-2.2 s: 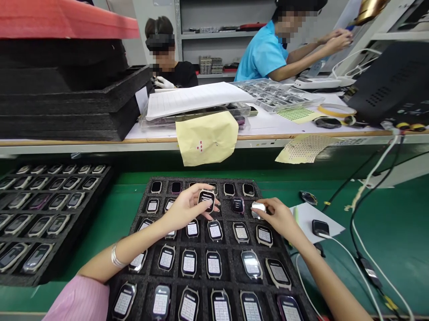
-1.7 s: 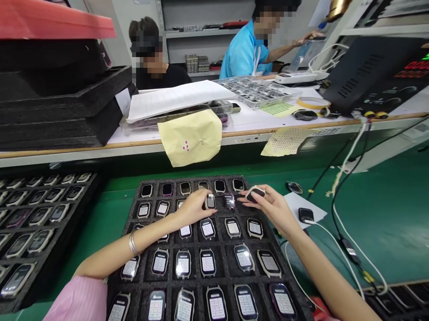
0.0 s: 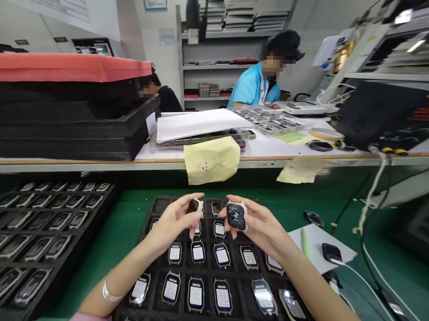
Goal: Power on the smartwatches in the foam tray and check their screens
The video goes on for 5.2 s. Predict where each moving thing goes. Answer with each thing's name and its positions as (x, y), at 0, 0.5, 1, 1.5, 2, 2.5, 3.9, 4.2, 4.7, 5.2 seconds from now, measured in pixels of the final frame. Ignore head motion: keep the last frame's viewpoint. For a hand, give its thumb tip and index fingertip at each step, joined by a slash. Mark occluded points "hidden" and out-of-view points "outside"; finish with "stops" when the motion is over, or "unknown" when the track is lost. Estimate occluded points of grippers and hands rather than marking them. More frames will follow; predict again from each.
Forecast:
silver smartwatch: (236, 216) (230, 216) (229, 223) (229, 225) (228, 223) (227, 223) (215, 222) (219, 228) stops
silver smartwatch: (194, 208) (196, 217) (194, 219) (194, 219) (195, 218) (194, 221) (188, 220) (190, 229) stops
left hand: (203, 210)/(204, 193) (204, 224)/(203, 200) (201, 226)/(203, 202) (202, 226)/(205, 204) (203, 226)/(205, 205) (202, 227)/(205, 205) (198, 226)/(198, 208) (197, 237)/(201, 218) stops
right hand: (243, 214)/(228, 196) (236, 213)/(224, 197) (232, 225)/(222, 206) (233, 229)/(221, 209) (232, 229)/(221, 210) (232, 226)/(222, 207) (221, 226)/(212, 204) (221, 238)/(214, 216) (221, 238)/(213, 218) (222, 239)/(214, 220)

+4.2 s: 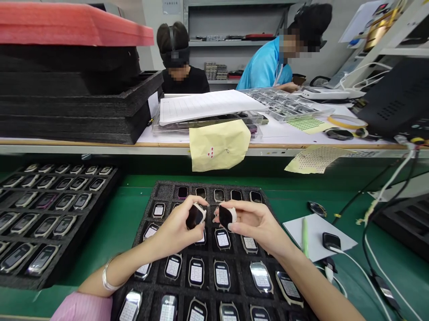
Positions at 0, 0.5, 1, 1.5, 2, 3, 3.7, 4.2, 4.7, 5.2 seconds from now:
silver smartwatch: (227, 217) (226, 218) (228, 219) (227, 218) (227, 219) (224, 209) (221, 211) (223, 219) (225, 219) (226, 224)
silver smartwatch: (196, 216) (196, 216) (196, 215) (195, 213) (194, 212) (196, 204) (192, 208) (194, 214) stops
left hand: (202, 223)/(207, 206) (204, 222)/(210, 205) (203, 221)/(210, 204) (202, 219)/(208, 199) (202, 217)/(207, 200) (198, 203)/(204, 192) (202, 214)/(202, 197) (203, 221)/(206, 202) stops
right hand: (228, 226)/(221, 204) (228, 227)/(220, 206) (229, 227)/(221, 208) (228, 227)/(220, 208) (230, 227)/(223, 209) (228, 205)/(217, 188) (226, 211)/(217, 191) (227, 225)/(218, 205) (228, 227)/(220, 206) (229, 232)/(222, 212)

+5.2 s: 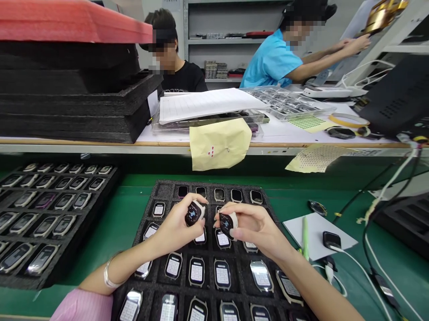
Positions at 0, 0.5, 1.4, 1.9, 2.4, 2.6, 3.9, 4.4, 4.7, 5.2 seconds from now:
silver smartwatch: (227, 224) (228, 223) (226, 224) (224, 209) (227, 211) (227, 211) (263, 217) stops
silver smartwatch: (194, 212) (198, 215) (197, 216) (198, 208) (199, 209) (200, 209) (194, 211) (182, 205) (172, 186) (169, 188)
silver smartwatch: (256, 196) (256, 196) (256, 196) (256, 196) (256, 196) (256, 196) (256, 196) (250, 197) (249, 195) (252, 184)
left hand: (202, 219)/(207, 203) (206, 221)/(211, 204) (204, 222)/(209, 207) (203, 210)/(205, 195) (200, 212)/(206, 196) (201, 213)/(208, 197) (202, 224)/(202, 197) (193, 217)/(190, 192) (178, 191)/(175, 179) (184, 186)/(182, 189)
right hand: (231, 232)/(223, 212) (230, 227)/(222, 208) (228, 230)/(219, 212) (229, 204)/(218, 189) (230, 206)/(221, 189) (229, 207)/(220, 190) (260, 222)/(257, 205) (252, 198)/(254, 195) (248, 194)/(253, 192) (250, 179)/(249, 180)

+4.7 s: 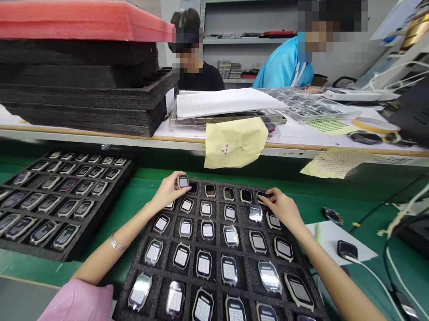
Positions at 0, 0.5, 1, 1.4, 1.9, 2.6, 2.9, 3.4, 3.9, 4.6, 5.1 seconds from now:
purple smartwatch: (192, 188) (193, 188) (194, 181) (203, 191) (204, 203) (206, 205) (207, 205) (205, 204) (204, 203) (203, 198) (207, 198)
silver smartwatch: (262, 196) (269, 183) (247, 186) (244, 190) (242, 196) (239, 203) (240, 205) (238, 204) stops
left hand: (190, 187)/(186, 176) (194, 183)/(192, 185) (199, 171)/(198, 180) (209, 180)/(214, 181) (213, 209)/(217, 193) (210, 211)/(214, 200) (212, 212)/(215, 201) (210, 210)/(214, 199) (209, 209)/(212, 198) (212, 205)/(212, 189) (209, 200)/(214, 184)
right hand: (259, 196)/(264, 195) (265, 179)/(262, 181) (253, 182)/(244, 175) (249, 189)/(240, 178) (248, 195)/(235, 183) (245, 203)/(233, 189) (245, 206)/(232, 191) (243, 204)/(231, 190) (241, 204)/(228, 191) (242, 203)/(228, 190) (241, 200)/(229, 186)

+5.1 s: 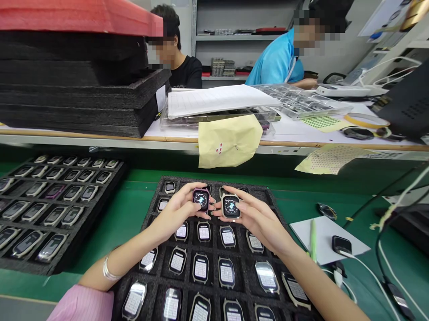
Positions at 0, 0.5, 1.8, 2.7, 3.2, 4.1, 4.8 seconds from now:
purple smartwatch: (200, 200) (203, 203) (203, 202) (185, 189) stops
silver smartwatch: (231, 206) (233, 209) (265, 198) stops
silver smartwatch: hidden hidden (242, 195) (243, 193) (237, 191) (235, 210) (236, 210)
silver smartwatch: hidden hidden hidden (207, 191) (206, 194) (204, 199) (205, 203)
left hand: (203, 203)/(208, 185) (205, 209)/(210, 190) (208, 213)/(208, 187) (213, 190)/(210, 190) (214, 188)/(214, 189) (213, 204)/(213, 189) (212, 209)/(214, 195)
right hand: (236, 201)/(224, 186) (234, 206)/(225, 188) (250, 197)/(246, 194) (241, 181)/(235, 178) (241, 190)/(232, 174) (243, 211)/(229, 193) (239, 212)/(230, 194)

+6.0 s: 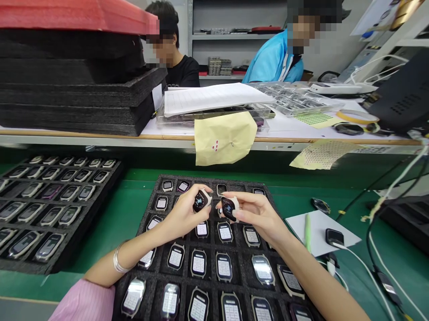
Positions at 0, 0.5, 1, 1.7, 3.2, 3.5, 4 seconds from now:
silver smartwatch: (229, 209) (226, 208) (226, 200) (235, 203) hidden hidden hidden
silver smartwatch: (201, 201) (198, 198) (197, 190) (201, 197) (198, 203) (196, 198) (194, 197)
silver smartwatch: (221, 189) (221, 189) (221, 189) (221, 189) (219, 190) (231, 187) (228, 203)
left hand: (209, 206)/(212, 192) (209, 202)/(209, 190) (207, 192)/(205, 184) (206, 206)/(209, 183) (202, 206)/(208, 193) (205, 204)/(205, 186) (202, 202)/(203, 184)
right hand: (233, 212)/(223, 193) (230, 206)/(218, 189) (231, 194)/(219, 182) (232, 204)/(226, 182) (216, 188)/(218, 188) (229, 185)/(221, 179) (233, 201)/(219, 186)

